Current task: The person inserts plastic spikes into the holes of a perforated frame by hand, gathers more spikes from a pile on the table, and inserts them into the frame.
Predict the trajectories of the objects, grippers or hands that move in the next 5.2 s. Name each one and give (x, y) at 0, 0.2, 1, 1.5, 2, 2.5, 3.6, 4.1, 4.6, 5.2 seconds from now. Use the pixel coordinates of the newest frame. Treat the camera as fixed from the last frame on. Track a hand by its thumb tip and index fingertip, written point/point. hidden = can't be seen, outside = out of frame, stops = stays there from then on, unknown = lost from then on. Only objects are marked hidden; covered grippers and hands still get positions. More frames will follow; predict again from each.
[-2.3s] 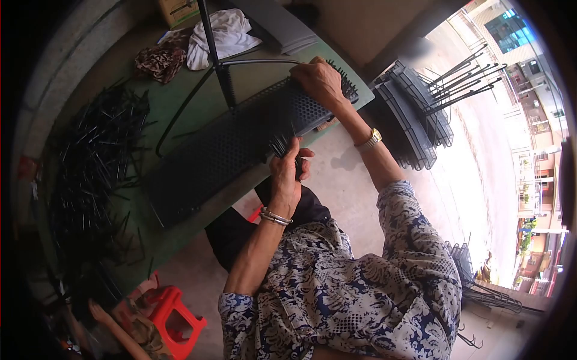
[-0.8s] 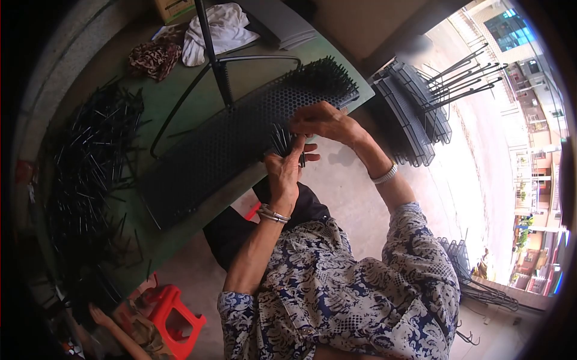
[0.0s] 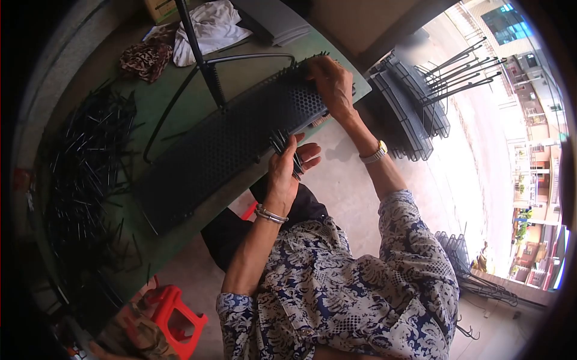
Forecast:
left hand: (293, 135)/(303, 136) (291, 136)/(303, 137) (288, 139)/(297, 140) (289, 139)/(297, 139) (294, 136)/(303, 137) (306, 140)/(314, 145) (292, 140)/(300, 142) (300, 139)/(307, 141) (307, 140)/(314, 143) (296, 140)/(304, 140)
right hand: (312, 65)/(310, 63) (311, 67)/(310, 66) (308, 69)/(305, 68) (300, 73)/(300, 67) (296, 115)/(295, 114) (311, 118)/(305, 125) (319, 78)/(317, 71) (306, 122)/(301, 117) (324, 120)/(318, 124) (341, 75)/(342, 80)

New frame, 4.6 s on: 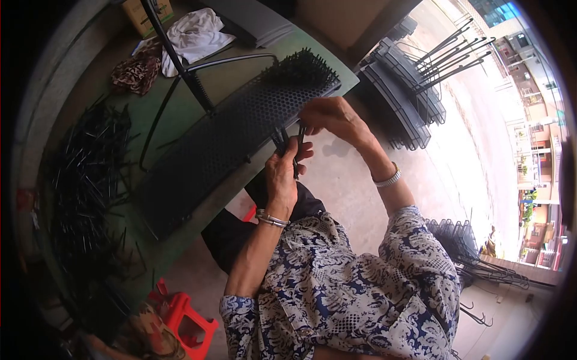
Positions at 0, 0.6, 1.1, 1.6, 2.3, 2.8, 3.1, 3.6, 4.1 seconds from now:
left hand: (293, 136)/(301, 138) (283, 136)/(292, 137) (280, 137)/(289, 140) (289, 139)/(299, 148) (297, 143)/(304, 150) (305, 139)/(310, 146) (292, 132)/(301, 135) (286, 134)/(297, 136) (282, 134)/(289, 135)
right hand: (307, 114)/(303, 119) (321, 68)/(323, 73) (309, 79)/(305, 72) (297, 125)/(296, 128) (307, 121)/(306, 128) (318, 120)/(311, 124) (343, 77)/(340, 76) (337, 70)/(336, 70) (331, 77)/(329, 75)

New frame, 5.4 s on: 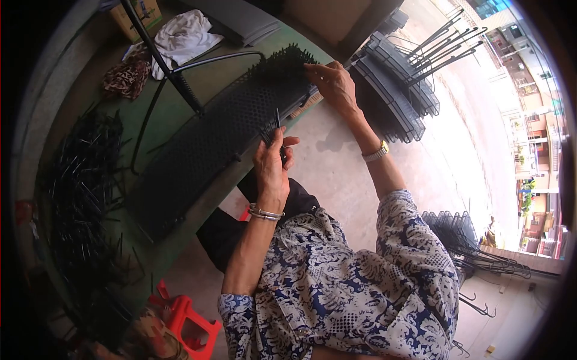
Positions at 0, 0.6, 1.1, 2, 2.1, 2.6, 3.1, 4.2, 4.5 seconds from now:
bundle of black plastic spikes: (274, 138) (276, 136) (272, 150) (281, 136) (282, 136) (287, 136) (288, 138) (291, 133) (295, 132)
left hand: (277, 128)/(284, 129) (286, 130)/(290, 130) (268, 130)/(276, 130) (285, 133)/(296, 134) (285, 133)/(296, 133) (291, 132)/(300, 134) (292, 132)/(302, 132) (296, 132)/(307, 139) (300, 130)/(313, 136)
right hand: (311, 74)/(307, 67) (288, 114)/(286, 117) (322, 77)/(319, 75) (320, 66)/(317, 67) (314, 71)/(310, 68) (303, 73)/(303, 70) (304, 75)/(305, 66) (314, 80)/(314, 74) (300, 120)/(297, 118)

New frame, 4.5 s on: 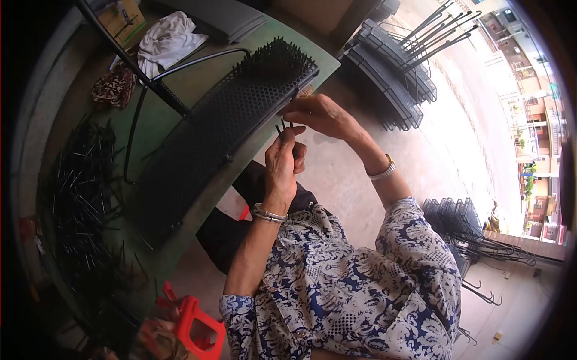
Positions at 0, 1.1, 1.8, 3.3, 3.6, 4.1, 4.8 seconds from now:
left hand: (289, 127)/(303, 132) (282, 130)/(300, 137) (283, 130)/(302, 138) (289, 128)/(303, 133) (255, 127)/(287, 123) (227, 133)/(267, 110) (215, 153)/(170, 140)
right hand: (289, 117)/(286, 114) (283, 57)/(280, 54) (271, 59)/(267, 57) (281, 117)/(279, 119) (291, 56)/(287, 55) (283, 63)/(278, 58) (274, 67)/(274, 65)

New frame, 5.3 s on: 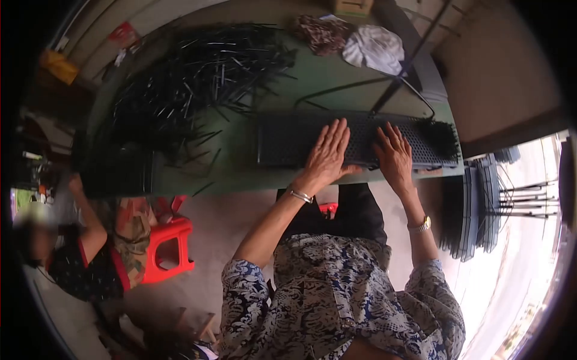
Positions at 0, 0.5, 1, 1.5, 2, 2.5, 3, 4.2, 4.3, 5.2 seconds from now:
thick bundle of black plastic spikes: hidden hidden hidden (251, 79) (262, 91) (262, 85) (248, 71) (234, 77) (232, 76) (240, 74)
left hand: (357, 171)/(345, 127) (241, 115)/(258, 119) (233, 100)/(253, 109) (227, 80)/(239, 87) (248, 97)/(252, 99) (247, 69)/(259, 87) (238, 62)/(252, 66) (252, 87)/(230, 82) (251, 80)/(231, 77) (255, 89)/(249, 88)
right hand: (377, 146)/(381, 127) (265, 79)/(266, 75) (243, 54)/(264, 55) (241, 70)/(253, 67) (280, 83)/(286, 84) (253, 75)/(264, 80) (249, 69)/(257, 64) (215, 70)/(223, 69) (212, 71)/(221, 65) (233, 31)/(235, 40)

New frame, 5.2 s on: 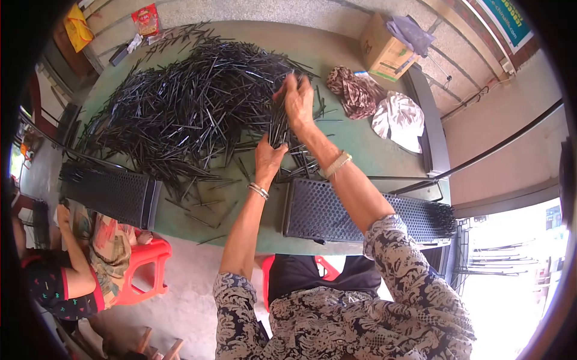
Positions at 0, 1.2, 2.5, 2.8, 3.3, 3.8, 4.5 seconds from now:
thick bundle of black plastic spikes: (279, 124) (237, 129) (239, 171) (232, 162) (255, 186) (259, 194) (230, 181)
left hand: (286, 143)/(279, 138) (254, 137)/(243, 141) (228, 151)/(232, 148) (248, 158)/(241, 152) (273, 181)/(254, 169) (276, 190)/(258, 177) (218, 161)/(220, 162)
right hand: (290, 74)/(287, 84) (221, 152)/(247, 98) (267, 189)/(268, 187) (243, 136)/(247, 132) (242, 171)/(239, 171) (256, 179)/(249, 168) (308, 154)/(290, 150)

